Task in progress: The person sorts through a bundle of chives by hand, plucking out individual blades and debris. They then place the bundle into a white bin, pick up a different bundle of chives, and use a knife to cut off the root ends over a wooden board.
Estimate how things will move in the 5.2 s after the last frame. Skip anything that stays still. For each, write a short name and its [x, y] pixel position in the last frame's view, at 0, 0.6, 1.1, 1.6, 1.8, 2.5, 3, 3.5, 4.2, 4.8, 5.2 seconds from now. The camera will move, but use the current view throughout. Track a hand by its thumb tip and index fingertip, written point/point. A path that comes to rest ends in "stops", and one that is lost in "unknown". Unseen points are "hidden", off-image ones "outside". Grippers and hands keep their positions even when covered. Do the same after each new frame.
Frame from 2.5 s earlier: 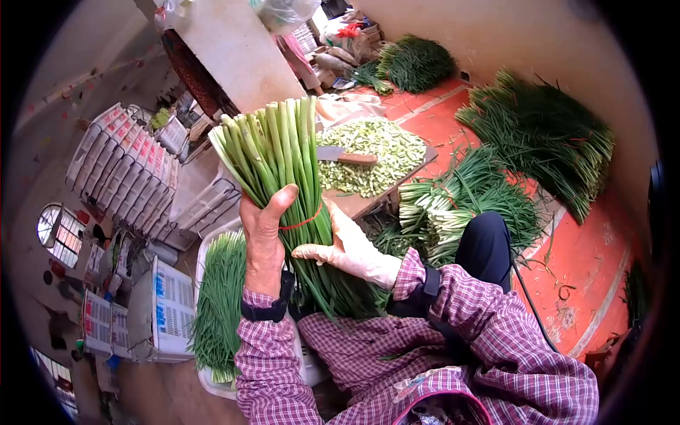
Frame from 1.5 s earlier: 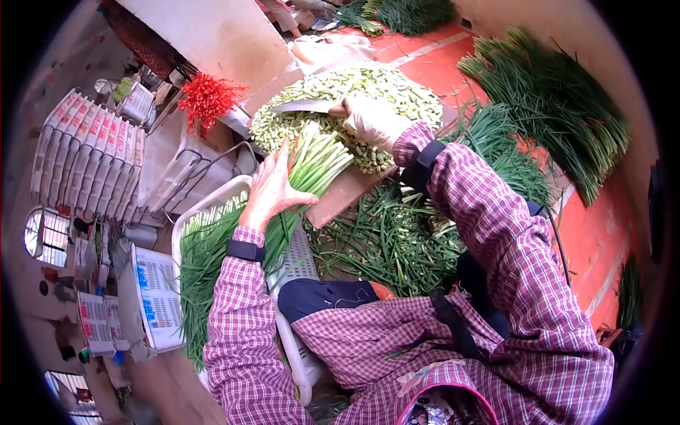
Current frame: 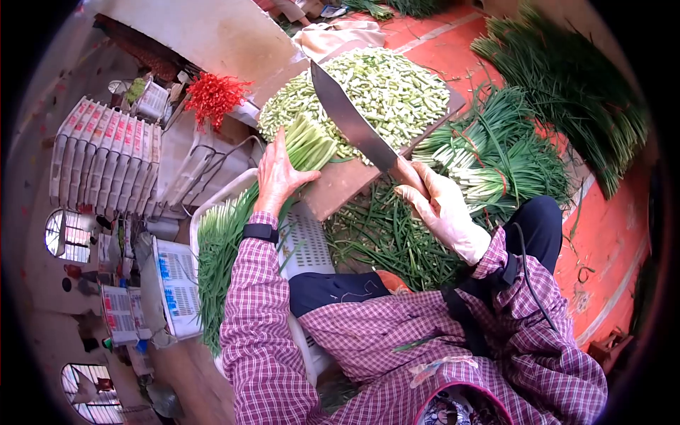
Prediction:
bundle of green chives with red tie: [266, 186] [246, 206] [249, 210] [249, 210] [250, 211] [256, 205] [254, 200] [279, 195] [228, 267] [270, 318] [254, 330]
large knife with wooden handle: [372, 143] [331, 147] [341, 149] [338, 153] [339, 152] [343, 148] [350, 157] [315, 128] [320, 160] stops
left hand: [316, 173]/[279, 126] [310, 166]/[288, 134] [323, 167]/[295, 133] [322, 162]/[296, 135] [320, 163]/[296, 138] [322, 161]/[300, 137] [320, 161]/[299, 137] [293, 191]/[269, 154] [171, 271]/[208, 197] [201, 312]/[237, 251] [188, 335]/[180, 217]
right hand: [397, 188]/[402, 167] [365, 178]/[366, 163] [374, 181]/[376, 165] [372, 183]/[376, 169] [369, 180]/[380, 173] [368, 164]/[369, 160] [366, 168]/[369, 168] [325, 136]/[325, 132] [264, 308]/[265, 170] [409, 298]/[394, 248] [344, 333]/[326, 227]

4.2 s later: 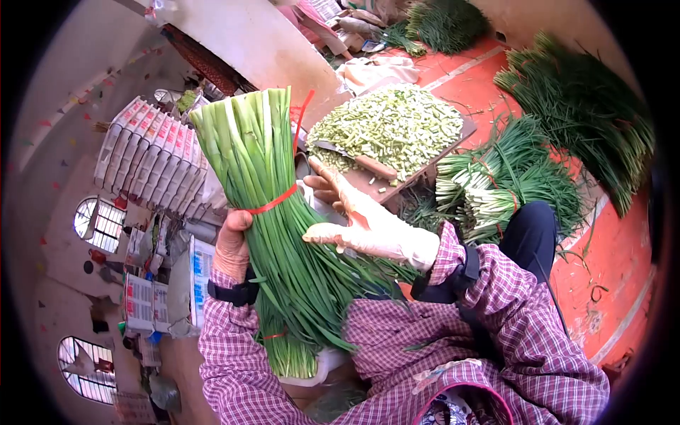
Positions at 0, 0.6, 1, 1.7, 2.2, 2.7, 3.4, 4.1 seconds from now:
bundle of green chives with red tie: [282, 223] [303, 273] [298, 247] [322, 252] [288, 256] [330, 309] [348, 299] [352, 293]
left hand: [244, 210]/[273, 178] [253, 252]/[287, 221] [263, 220]/[266, 169] [280, 296]/[311, 285] [298, 286]/[287, 256] [299, 329]/[297, 317] [333, 334]/[325, 324] [344, 334]/[335, 323]
right hand: [306, 239]/[317, 161] [415, 271]/[407, 234] [358, 245]/[354, 186] [360, 279]/[339, 274] [302, 262]/[300, 233] [363, 298]/[359, 289] [395, 231]/[389, 223] [381, 237]/[381, 235]

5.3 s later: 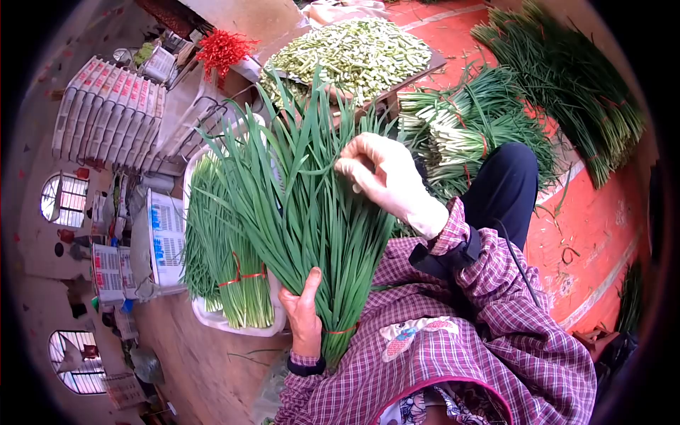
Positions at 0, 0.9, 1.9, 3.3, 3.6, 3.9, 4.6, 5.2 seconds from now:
bundle of green chives with red tie: [321, 223] [324, 218] [327, 222] [324, 224] [324, 225] [322, 226] [338, 190] [291, 187]
left hand: [314, 269]/[308, 258] [326, 269]/[324, 267] [326, 269]/[325, 266] [323, 268]/[318, 260] [323, 269]/[317, 260] [322, 269]/[314, 259] [339, 247]/[303, 186] [274, 227]/[274, 210]
right hand: [338, 166]/[344, 160] [332, 111]/[345, 108] [332, 112]/[339, 108] [322, 157]/[329, 147] [320, 152]/[327, 143] [317, 153]/[322, 142] [340, 241]/[329, 221] [311, 229]/[304, 221]

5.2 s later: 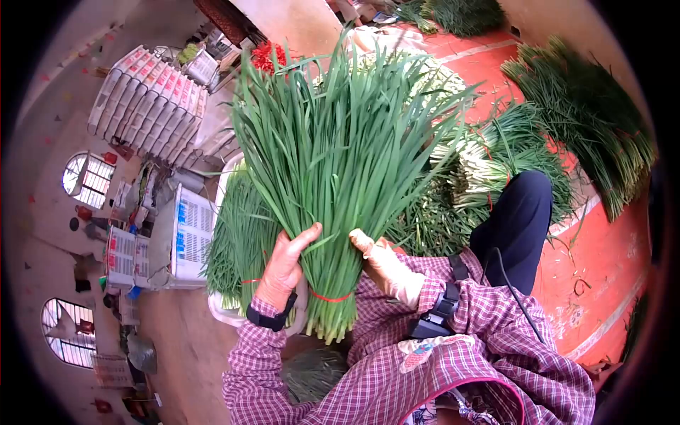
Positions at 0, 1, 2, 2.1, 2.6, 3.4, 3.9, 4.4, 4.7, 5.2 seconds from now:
bundle of green chives with red tie: [335, 191] [357, 250] [366, 244] [366, 244] [369, 238] [340, 243] [330, 185] [310, 208] [338, 220] [352, 220]
left hand: [315, 225]/[315, 211] [352, 274]/[345, 261] [363, 272]/[356, 259] [364, 273]/[357, 259] [369, 272]/[361, 262] [313, 212]/[320, 194] [295, 225]/[297, 213] [324, 210]/[305, 180] [327, 215]/[317, 192] [343, 213]/[321, 191]
right hand: [350, 230]/[341, 225] [360, 199]/[357, 198] [369, 169]/[368, 161] [365, 175]/[366, 169] [406, 119]/[403, 121] [367, 270]/[320, 244] [325, 215]/[335, 157] [323, 235]/[320, 154] [301, 209]/[273, 156] [282, 194]/[277, 184]

